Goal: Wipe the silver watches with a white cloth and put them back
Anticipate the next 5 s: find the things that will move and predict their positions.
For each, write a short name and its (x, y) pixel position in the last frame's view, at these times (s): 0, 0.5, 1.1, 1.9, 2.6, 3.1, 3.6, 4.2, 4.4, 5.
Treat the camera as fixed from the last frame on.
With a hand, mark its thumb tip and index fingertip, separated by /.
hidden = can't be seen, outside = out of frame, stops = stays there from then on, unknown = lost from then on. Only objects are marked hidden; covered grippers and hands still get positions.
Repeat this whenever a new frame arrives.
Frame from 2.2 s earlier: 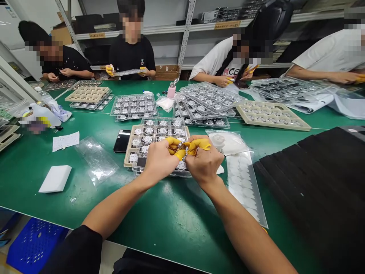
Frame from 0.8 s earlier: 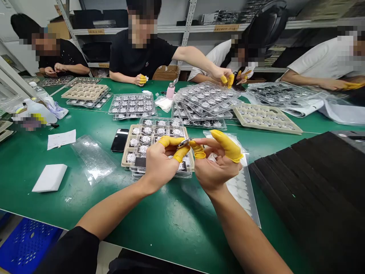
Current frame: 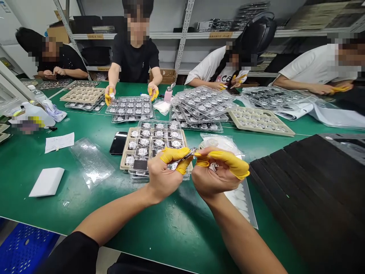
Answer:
silver watch: (190, 154) (190, 154) (191, 155) (184, 151) (192, 155) (183, 149) (187, 152) (164, 132) (152, 122) (156, 128)
white cloth: (213, 167) (213, 169) (212, 167) (209, 164) (210, 168) (205, 166) (207, 166) hidden hidden hidden
left hand: (189, 159)/(188, 154) (190, 160)/(188, 155) (189, 160)/(189, 156) (189, 155)/(183, 150) (187, 159)/(189, 157) (186, 153)/(182, 149) (187, 157)/(185, 153) (169, 136)/(160, 130) (154, 132)/(151, 124) (155, 136)/(155, 129)
right hand: (202, 152)/(202, 153) (197, 152)/(203, 158) (199, 155)/(203, 156) (190, 146)/(207, 149) (197, 152)/(207, 155) (188, 150)/(204, 159) (191, 148)/(209, 148) (189, 155)/(203, 154) (184, 193)/(192, 188) (199, 189)/(202, 184)

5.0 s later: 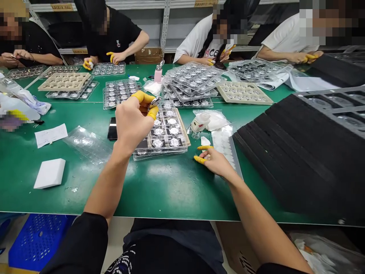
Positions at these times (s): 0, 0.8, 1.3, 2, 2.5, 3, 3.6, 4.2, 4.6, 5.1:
silver watch: (155, 102) (160, 107) (166, 109) (185, 111) (185, 110) (178, 111) (179, 109) (188, 113) (182, 112) (190, 113)
white cloth: hidden (216, 168) (211, 164) (208, 139) (207, 143) (210, 140) (214, 142) (210, 146) (214, 135) (225, 127)
left hand: (154, 111)/(153, 103) (160, 114)/(160, 108) (166, 118)/(167, 105) (194, 124)/(193, 118) (186, 122)/(191, 118) (178, 117)/(178, 120) (192, 117)/(187, 113) (176, 123)/(189, 123) (186, 118)/(183, 121) (203, 121)/(190, 121)
right hand: (197, 159)/(199, 154) (216, 156)/(210, 146) (209, 147)/(207, 143) (201, 111)/(204, 114) (195, 116)/(195, 114) (199, 109)/(202, 111) (211, 110)/(207, 110) (192, 116)/(188, 116) (204, 107)/(207, 107) (197, 121)/(199, 114)

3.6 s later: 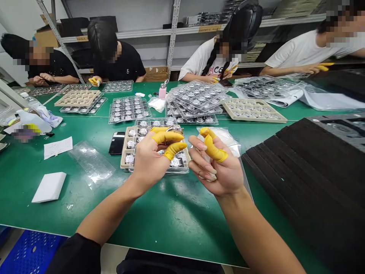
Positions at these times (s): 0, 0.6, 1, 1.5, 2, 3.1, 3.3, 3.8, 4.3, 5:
silver watch: (175, 135) (184, 139) (178, 137) (184, 141) (189, 144) (167, 127) (167, 127) (168, 133) (176, 140) (177, 143)
white cloth: (210, 175) (206, 178) (212, 165) (222, 159) hidden hidden hidden hidden hidden (201, 135)
left hand: (187, 144)/(183, 139) (172, 148)/(185, 149) (182, 144)/(179, 146) (197, 152)/(185, 148) (194, 154)/(187, 158) (174, 132)/(167, 132) (174, 132)/(167, 132) (178, 138)/(172, 125) (186, 142)/(173, 131) (187, 142)/(175, 134)
right hand: (205, 141)/(203, 139) (185, 145)/(184, 140) (200, 136)/(204, 133) (193, 148)/(195, 142) (189, 155)/(191, 151) (207, 177)/(204, 179) (209, 179)/(205, 180) (207, 170)/(210, 170) (197, 129)/(199, 123) (199, 129)/(200, 120)

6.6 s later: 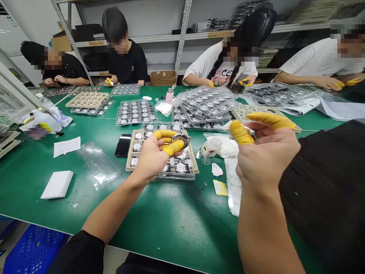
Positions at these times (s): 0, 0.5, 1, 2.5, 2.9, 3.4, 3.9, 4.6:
silver watch: (180, 141) (145, 160) hidden hidden hidden (145, 164) stops
white cloth: (229, 126) (226, 126) (181, 141) (191, 157) (195, 155) (187, 202) (201, 236) (220, 227)
left hand: (188, 143)/(177, 136) (149, 165)/(151, 159) (184, 149)/(178, 139) (205, 168)/(190, 139) (203, 164)/(189, 147) (175, 189)/(176, 183) (202, 231)/(192, 218) (217, 152)/(215, 144)
right hand: (223, 123)/(240, 121) (228, 122)/(235, 122) (180, 143)/(187, 137) (191, 143)/(193, 137) (200, 151)/(199, 146) (199, 195)/(196, 187) (211, 229)/(202, 207) (217, 229)/(215, 219)

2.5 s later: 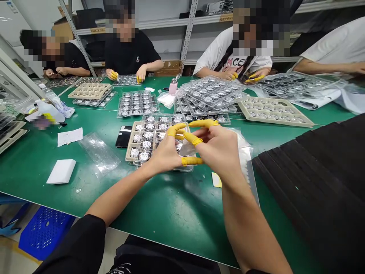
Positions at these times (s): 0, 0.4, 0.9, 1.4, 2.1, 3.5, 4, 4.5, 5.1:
white cloth: (188, 148) (192, 146) (181, 191) (192, 222) (213, 215) (208, 153) (194, 144) (195, 133) (197, 133)
silver watch: hidden hidden (182, 143) (182, 143) hidden (182, 140) (174, 132) (180, 134) (182, 134)
small clear pump bottle: (209, 143) (209, 143) (209, 143) (209, 143) (213, 143) hidden (256, 184) stops
left hand: (201, 159)/(188, 130) (199, 155)/(187, 138) (171, 178)/(172, 173) (193, 216)/(186, 206) (217, 145)/(215, 137) (179, 141)/(188, 134) (181, 132)/(176, 131) (179, 145)/(184, 136) (175, 142)/(186, 135)
right hand: (189, 134)/(192, 128) (198, 142)/(197, 137) (193, 184)/(191, 177) (202, 216)/(197, 196) (210, 217)/(209, 208) (217, 153)/(212, 145) (201, 141)/(194, 133) (194, 141)/(183, 139) (194, 142)/(188, 139)

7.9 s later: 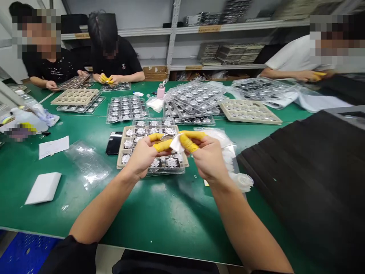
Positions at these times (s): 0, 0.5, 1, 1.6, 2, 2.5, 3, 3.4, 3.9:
white cloth: (177, 144) (171, 144) (176, 139) (178, 145) (175, 142) (187, 142) (197, 139) (211, 136) hidden
silver watch: hidden hidden hidden hidden hidden hidden hidden (152, 147) (161, 145)
left hand: (173, 147)/(167, 141) (160, 147)/(162, 140) (162, 149)/(169, 144) (170, 146)/(170, 138) (173, 140)/(164, 135) (168, 139)/(163, 137) (170, 148)/(170, 143) (151, 147)/(156, 146) (159, 149)/(162, 146)
right hand: (176, 139)/(176, 135) (167, 143)/(165, 139) (179, 144)/(170, 143) (180, 142)/(176, 140) (175, 138)/(175, 134) (188, 143)/(182, 141) (208, 132)/(205, 124) (220, 127)/(221, 123) unknown

